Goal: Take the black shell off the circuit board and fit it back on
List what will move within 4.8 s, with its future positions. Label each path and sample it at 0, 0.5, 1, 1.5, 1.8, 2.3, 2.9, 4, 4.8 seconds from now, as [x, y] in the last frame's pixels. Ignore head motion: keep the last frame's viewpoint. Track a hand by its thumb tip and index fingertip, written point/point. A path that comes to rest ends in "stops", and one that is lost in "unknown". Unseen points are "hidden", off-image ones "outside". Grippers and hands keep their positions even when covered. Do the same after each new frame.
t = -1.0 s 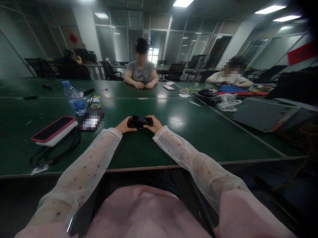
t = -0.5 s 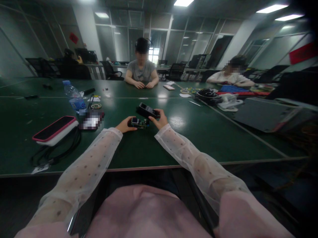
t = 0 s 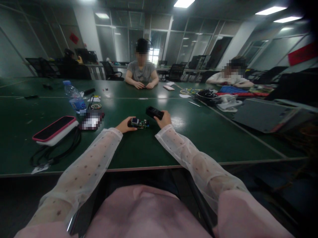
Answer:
black plastic shell: [155, 113] [154, 116] [153, 116] [153, 116] [153, 116] [153, 116] [143, 119] [140, 123] [140, 123]
right hand: [155, 117]/[160, 112] [153, 121]/[161, 112] [152, 120]/[163, 109] [154, 119]/[159, 108] [153, 120]/[154, 113] [154, 120]/[158, 113] [145, 125]/[147, 115] [145, 130]/[144, 119] [145, 130]/[144, 119]

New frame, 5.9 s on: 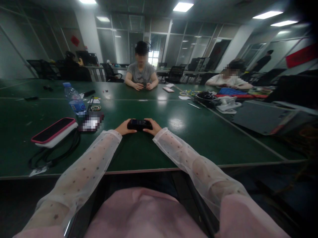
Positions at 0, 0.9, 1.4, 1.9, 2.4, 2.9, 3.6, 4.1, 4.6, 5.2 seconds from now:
black plastic shell: [140, 125] [142, 123] [152, 114] [152, 118] [152, 118] [152, 118] [151, 118] [145, 117] [141, 123] [140, 124]
right hand: [144, 130]/[144, 119] [144, 128]/[146, 120] [152, 119]/[158, 113] [151, 123]/[158, 114] [152, 122]/[157, 116] [152, 123]/[157, 117] [152, 123]/[157, 116] [146, 122]/[149, 115] [144, 128]/[145, 120] [143, 130]/[144, 121]

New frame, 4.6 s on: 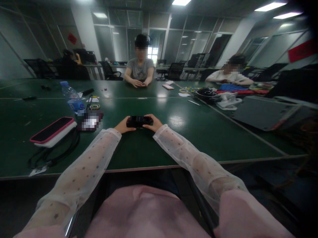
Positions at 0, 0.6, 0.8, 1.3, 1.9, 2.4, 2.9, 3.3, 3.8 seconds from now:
black plastic shell: [140, 121] [140, 122] [139, 122] [139, 122] [139, 122] [149, 110] [152, 115] stops
right hand: [143, 127]/[145, 118] [143, 128]/[144, 119] [143, 128]/[144, 119] [143, 128]/[144, 118] [143, 127]/[145, 119] [150, 116]/[155, 110] [153, 119]/[157, 113] [152, 119]/[159, 112] [152, 120]/[158, 114]

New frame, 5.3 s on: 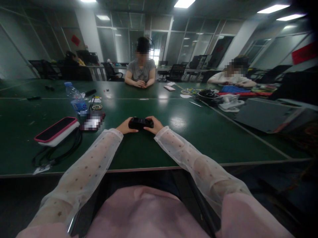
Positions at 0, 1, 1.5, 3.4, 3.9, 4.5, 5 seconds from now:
smartphone in red case: [93, 122] [93, 122] [96, 118] [98, 116] [97, 115] stops
left hand: [137, 131]/[136, 119] [136, 130]/[136, 118] [103, 117]/[95, 113] [104, 118]/[91, 111] unknown
right hand: [145, 128]/[146, 119] [146, 127]/[146, 118] [146, 123]/[146, 114] [146, 119]/[148, 109] [110, 118]/[111, 117] [103, 112]/[94, 113] [103, 112]/[94, 112]

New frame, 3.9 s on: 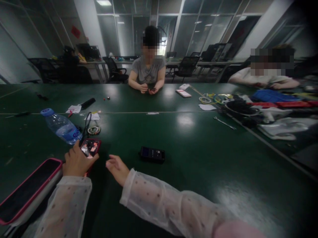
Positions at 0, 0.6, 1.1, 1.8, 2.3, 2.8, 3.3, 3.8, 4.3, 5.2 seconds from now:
black plastic shell: [153, 155] [153, 155] [153, 155] [153, 155] [153, 155] [152, 152] [151, 152] [152, 151] [158, 146] [154, 149]
smartphone in red case: [88, 155] [86, 154] [85, 154] [87, 157] [84, 163] stops
right hand: [105, 163]/[108, 156] [98, 145]/[85, 148] [97, 145]/[85, 149] [111, 162]/[110, 159] [161, 165]/[164, 152] [155, 159]/[157, 146] [154, 159]/[157, 147] [155, 158]/[158, 147] [161, 151]/[165, 143] [158, 155]/[162, 143]

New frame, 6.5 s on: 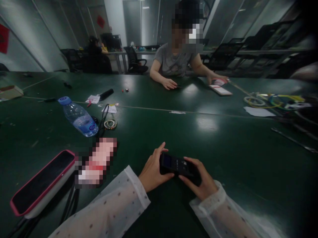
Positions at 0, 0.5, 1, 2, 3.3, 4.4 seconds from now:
black plastic shell: [179, 168] [175, 169] [175, 169] [174, 169] hidden [195, 149]
left hand: [173, 177]/[165, 144] [172, 166]/[169, 149] [159, 154]/[146, 161] [164, 161]/[148, 161] [165, 171]/[164, 143] [165, 171]/[164, 145]
right hand: [181, 174]/[185, 159] [178, 178]/[183, 160] [208, 172]/[217, 185] [193, 166]/[205, 177] unknown

